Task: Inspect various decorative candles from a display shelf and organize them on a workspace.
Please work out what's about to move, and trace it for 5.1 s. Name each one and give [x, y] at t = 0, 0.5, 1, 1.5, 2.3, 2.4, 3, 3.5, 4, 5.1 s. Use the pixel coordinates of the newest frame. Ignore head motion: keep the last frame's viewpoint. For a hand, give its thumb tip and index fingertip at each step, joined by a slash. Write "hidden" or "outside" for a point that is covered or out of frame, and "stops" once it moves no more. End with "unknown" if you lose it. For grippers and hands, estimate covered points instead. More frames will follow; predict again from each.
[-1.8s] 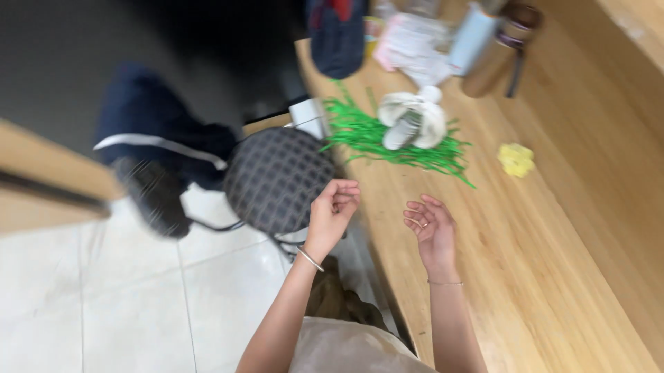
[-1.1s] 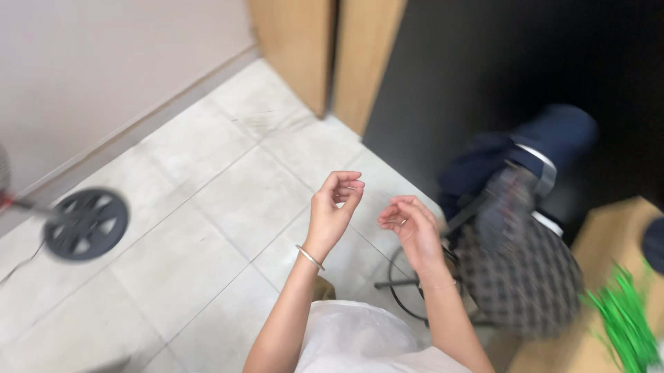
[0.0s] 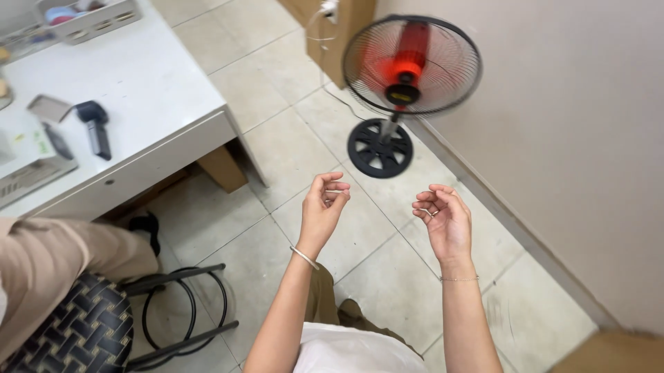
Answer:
left hand: [346, 191]/[341, 176] [268, 70]/[261, 60] outside outside outside outside outside outside outside outside
right hand: [443, 192]/[434, 188] [345, 61]/[340, 59] outside outside outside outside outside outside outside outside

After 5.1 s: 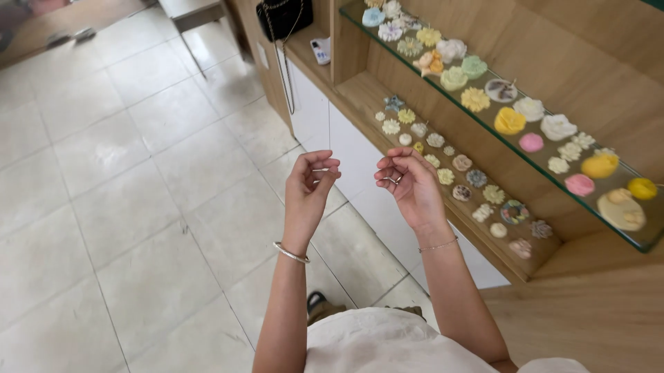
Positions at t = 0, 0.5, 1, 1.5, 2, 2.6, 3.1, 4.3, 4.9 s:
pink bear candle on a flower base: hidden hidden outside outside outside outside outside [411, 269] outside
left hand: [331, 172]/[328, 156] [330, 10]/outside outside outside outside outside outside [353, 244]/[450, 244] outside
right hand: [401, 159]/[394, 155] [381, 50]/[376, 45] outside outside outside outside [378, 0]/outside [415, 304]/[467, 287] outside

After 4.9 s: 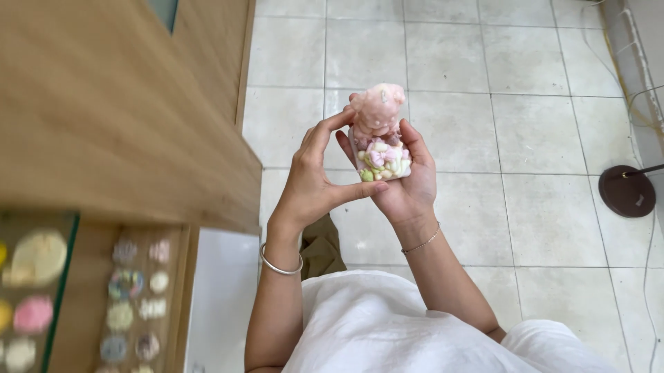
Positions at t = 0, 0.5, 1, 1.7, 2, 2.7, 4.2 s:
pink bear candle on a flower base: [380, 133] outside outside outside outside outside outside
left hand: [382, 190]/[351, 111] outside outside outside outside outside outside
right hand: [404, 122]/[368, 99] outside outside outside outside outside outside

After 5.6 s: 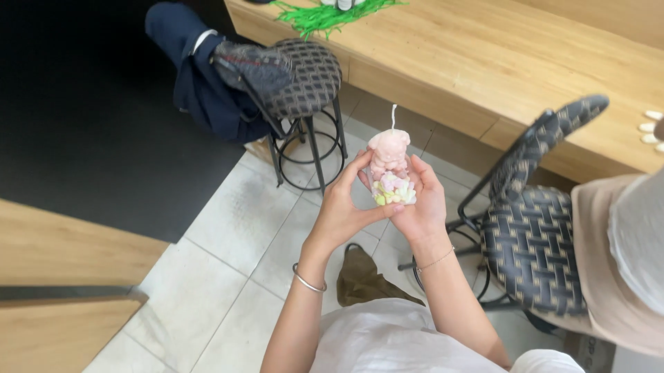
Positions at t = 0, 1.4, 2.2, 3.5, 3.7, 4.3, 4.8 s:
pink bear candle on a flower base: [391, 168] outside outside outside outside stops
left hand: [399, 210]/[371, 151] outside outside [402, 7]/[396, 8] [401, 7]/[396, 7] outside outside
right hand: [415, 158]/[389, 144] outside outside outside outside [421, 19]/[424, 13] outside

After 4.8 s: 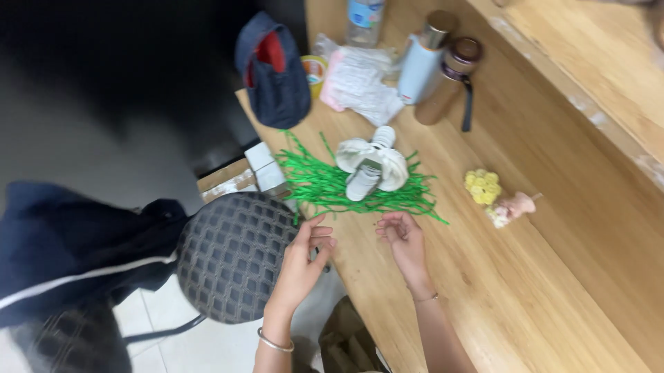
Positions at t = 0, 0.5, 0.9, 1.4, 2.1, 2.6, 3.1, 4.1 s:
left hand: [332, 244]/[322, 215] [114, 367]/[85, 333] outside outside outside unknown
right hand: [388, 225]/[386, 217] [181, 279]/[179, 274] outside outside outside unknown

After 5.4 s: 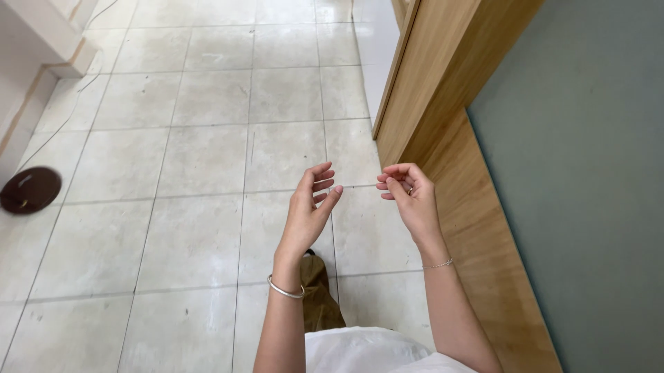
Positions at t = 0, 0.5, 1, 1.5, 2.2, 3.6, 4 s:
left hand: [340, 188]/[330, 164] [321, 31]/[317, 18] outside outside outside outside outside
right hand: [389, 176]/[385, 172] [361, 45]/[359, 43] outside outside outside outside outside

